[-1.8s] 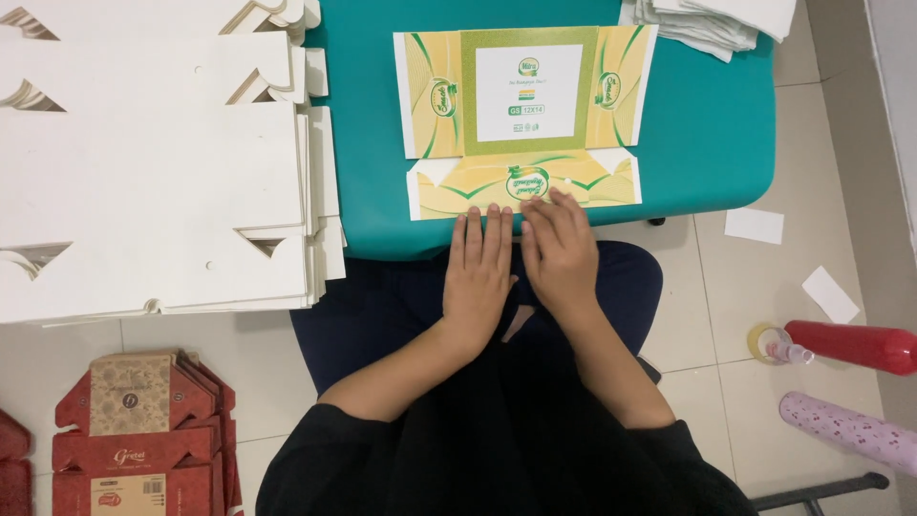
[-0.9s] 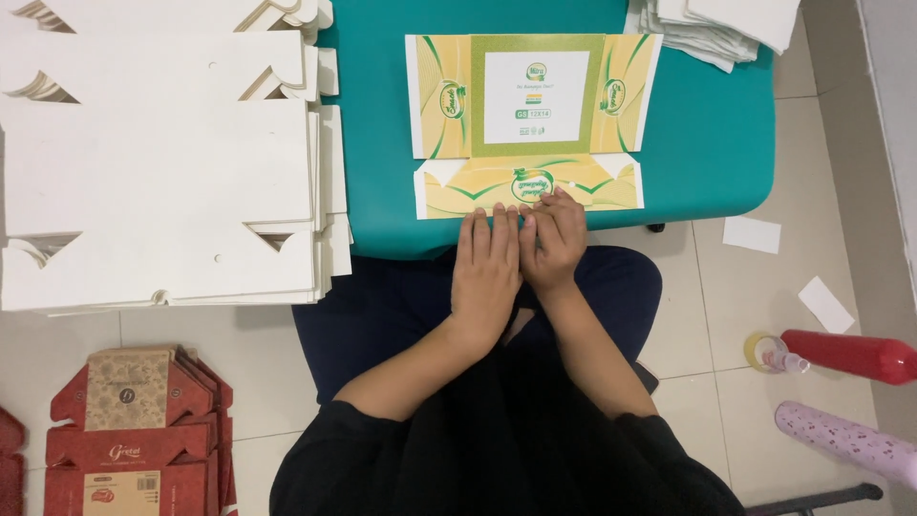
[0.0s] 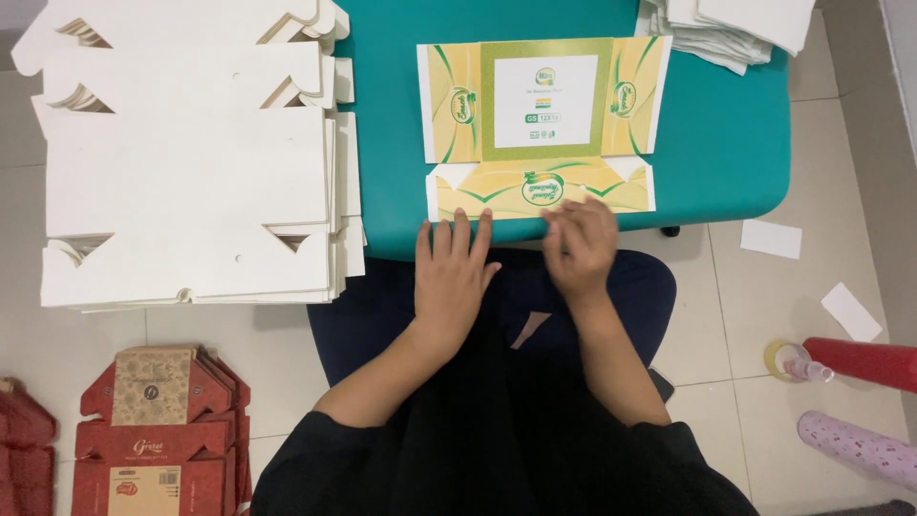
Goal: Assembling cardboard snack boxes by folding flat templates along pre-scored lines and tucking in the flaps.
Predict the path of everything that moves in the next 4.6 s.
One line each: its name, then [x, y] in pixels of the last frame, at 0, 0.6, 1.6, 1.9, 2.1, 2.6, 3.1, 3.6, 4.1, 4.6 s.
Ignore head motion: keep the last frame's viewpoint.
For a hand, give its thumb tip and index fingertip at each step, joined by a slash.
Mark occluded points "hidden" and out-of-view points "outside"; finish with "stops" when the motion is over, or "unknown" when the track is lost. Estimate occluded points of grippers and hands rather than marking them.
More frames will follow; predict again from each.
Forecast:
yellow and white cardboard snack box template: [542, 128] [548, 120] [572, 129] [566, 129] [565, 129] [566, 136] [563, 137] [567, 139] [566, 138] [567, 126]
left hand: [495, 265]/[487, 211] [497, 262]/[487, 202] [442, 225]/[459, 194] [433, 188]/[419, 151] [434, 192]/[407, 153] [458, 227]/[448, 198] [459, 227]/[454, 202] [455, 241]/[461, 205] stops
right hand: [549, 220]/[541, 210] [644, 113]/[642, 98] [521, 252]/[531, 193] [461, 246]/[461, 193] [448, 245]/[457, 191] [453, 242]/[460, 197] [457, 243]/[465, 201] [475, 276]/[472, 219] [543, 247]/[541, 218] [558, 207]/[568, 187]

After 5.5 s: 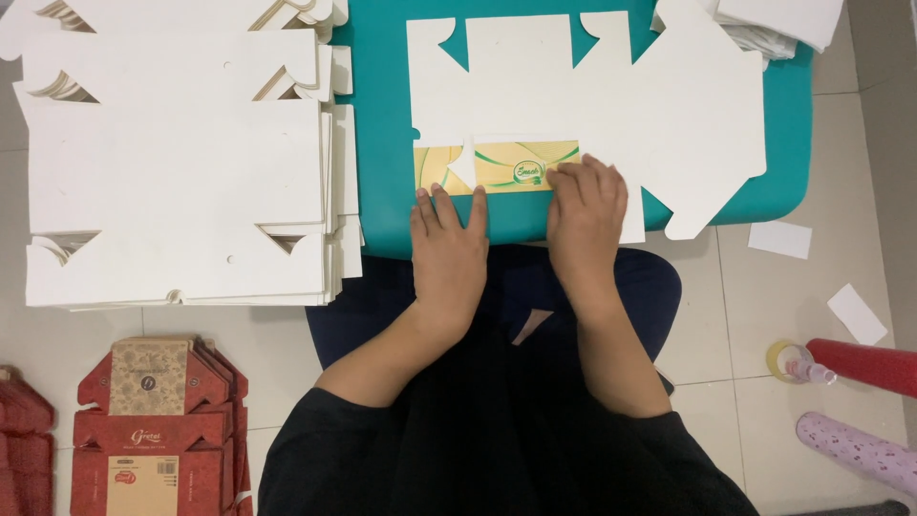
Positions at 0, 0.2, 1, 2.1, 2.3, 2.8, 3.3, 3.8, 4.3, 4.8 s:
left hand: [479, 235]/[476, 189] [480, 235]/[474, 187] [478, 234]/[474, 188] [566, 238]/[584, 178] [565, 246]/[587, 179] [572, 238]/[589, 181] [571, 229]/[589, 183] [567, 224]/[590, 180] [566, 237]/[597, 178] [572, 236]/[601, 175]
right hand: [556, 188]/[547, 177] [496, 205]/[487, 187] [543, 211]/[537, 185] [638, 214]/[648, 190] [641, 179]/[674, 160] [635, 182]/[635, 179] [602, 220]/[603, 183] [617, 220]/[626, 188] [651, 246]/[655, 192] [687, 171]/[709, 164]

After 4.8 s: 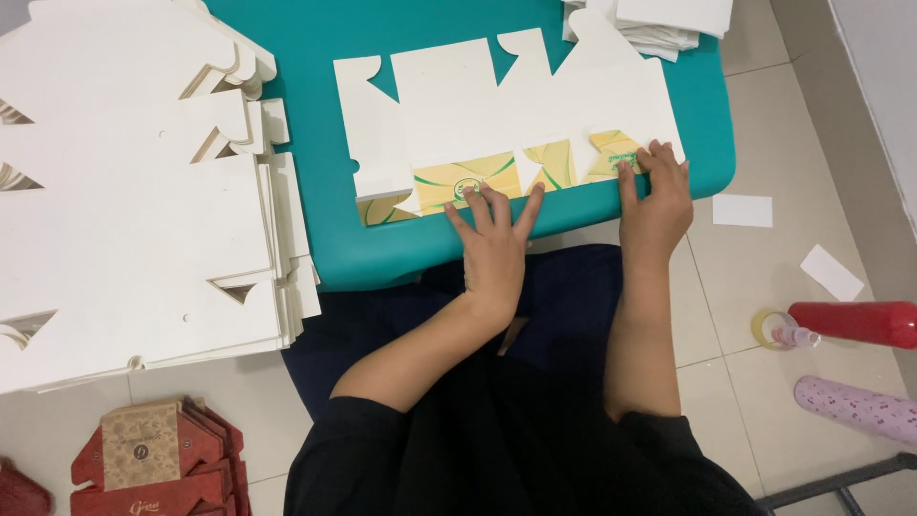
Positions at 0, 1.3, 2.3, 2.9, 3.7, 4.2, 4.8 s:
yellow and white cardboard snack box template: [509, 123] [506, 128] [504, 130] [501, 126] [482, 172] [528, 220] [576, 242]
left hand: [526, 243]/[537, 182] [523, 245]/[538, 185] [509, 240]/[538, 185] [526, 246]/[543, 187] [552, 320]/[551, 279] [547, 324]/[541, 288] [469, 318]/[464, 241]
right hand: [620, 165]/[639, 155] [648, 162]/[674, 116] [633, 95]/[656, 77] [648, 82]/[653, 71] [603, 182]/[633, 155] [664, 270]/[660, 259] [655, 240]/[641, 232]

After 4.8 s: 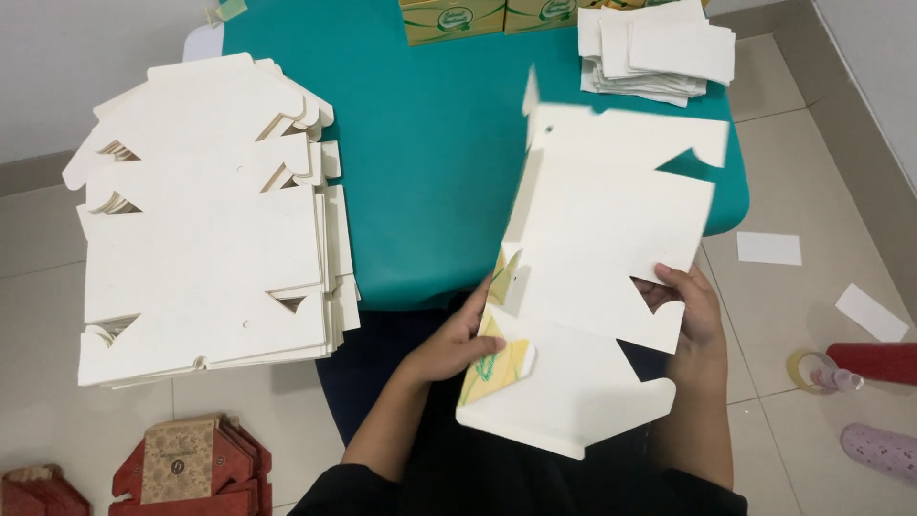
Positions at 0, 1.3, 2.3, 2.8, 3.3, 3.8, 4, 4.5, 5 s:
yellow and white cardboard snack box template: [595, 272] [568, 195] [577, 203] [570, 202] [579, 202] [575, 198] stops
left hand: [493, 341]/[489, 270] [475, 289]/[447, 238] [488, 304]/[446, 250] [489, 304]/[480, 243] stops
right hand: [674, 272]/[661, 264] [605, 267]/[575, 311] [481, 254]/[483, 206] [618, 198]/[677, 155] [547, 309]/[525, 255] [539, 246]/[556, 206] [542, 255]/[535, 241] [538, 272]/[534, 238] [617, 281]/[611, 253]

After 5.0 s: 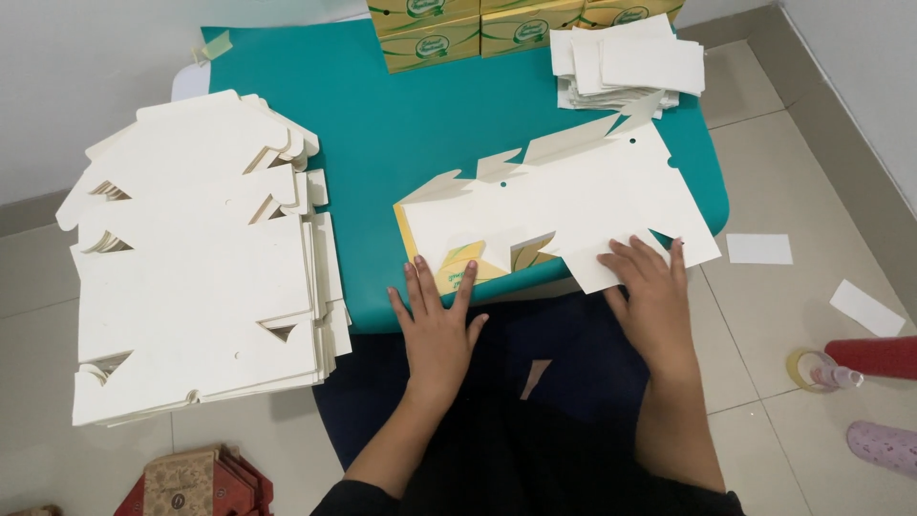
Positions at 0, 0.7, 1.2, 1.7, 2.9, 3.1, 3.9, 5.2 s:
yellow and white cardboard snack box template: [557, 204] [531, 214] [531, 214] [516, 219] [513, 219] [515, 217] [513, 217] [502, 206]
left hand: [486, 316]/[473, 260] [557, 334]/[548, 274] [552, 315]/[534, 256] [550, 308]/[557, 251] [548, 316]/[563, 255] [549, 316]/[564, 255] [547, 316]/[561, 254] [553, 246]/[555, 224]
right hand: [606, 287]/[599, 259] [578, 274]/[574, 263] [545, 255]/[546, 234] [560, 275]/[569, 257] [653, 290]/[640, 254] [656, 251]/[674, 225] [624, 253]/[634, 228] [604, 240]/[609, 234]

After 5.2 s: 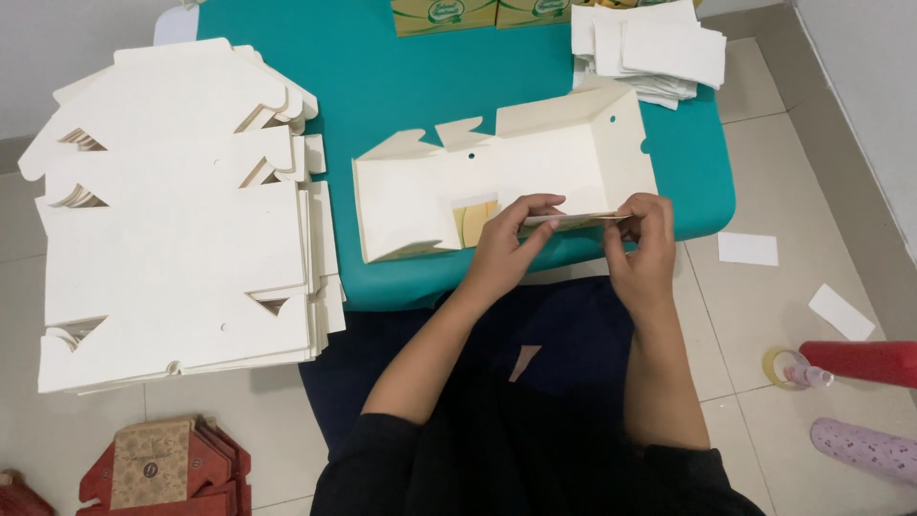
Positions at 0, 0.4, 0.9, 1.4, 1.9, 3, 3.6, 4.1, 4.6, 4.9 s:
yellow and white cardboard snack box template: [507, 175] [501, 164] [490, 167] [495, 165] [486, 166] [488, 169] [501, 158] [513, 156] [510, 154] [521, 155]
left hand: [559, 223]/[563, 199] [554, 222]/[553, 196] [550, 223]/[551, 200] [548, 221]/[545, 200] [545, 221]/[543, 201] [462, 241]/[465, 231] [512, 210]/[512, 208] [539, 209]/[544, 204] [504, 226]/[521, 216] [486, 212]/[479, 181]
right hand: [612, 219]/[619, 213] [599, 211]/[601, 201] [573, 208]/[565, 200] [601, 196]/[594, 186] [579, 204]/[562, 196] [573, 210]/[567, 194] [573, 213]/[567, 199] [572, 215]/[570, 209] [672, 191]/[675, 159] [613, 222]/[614, 184]

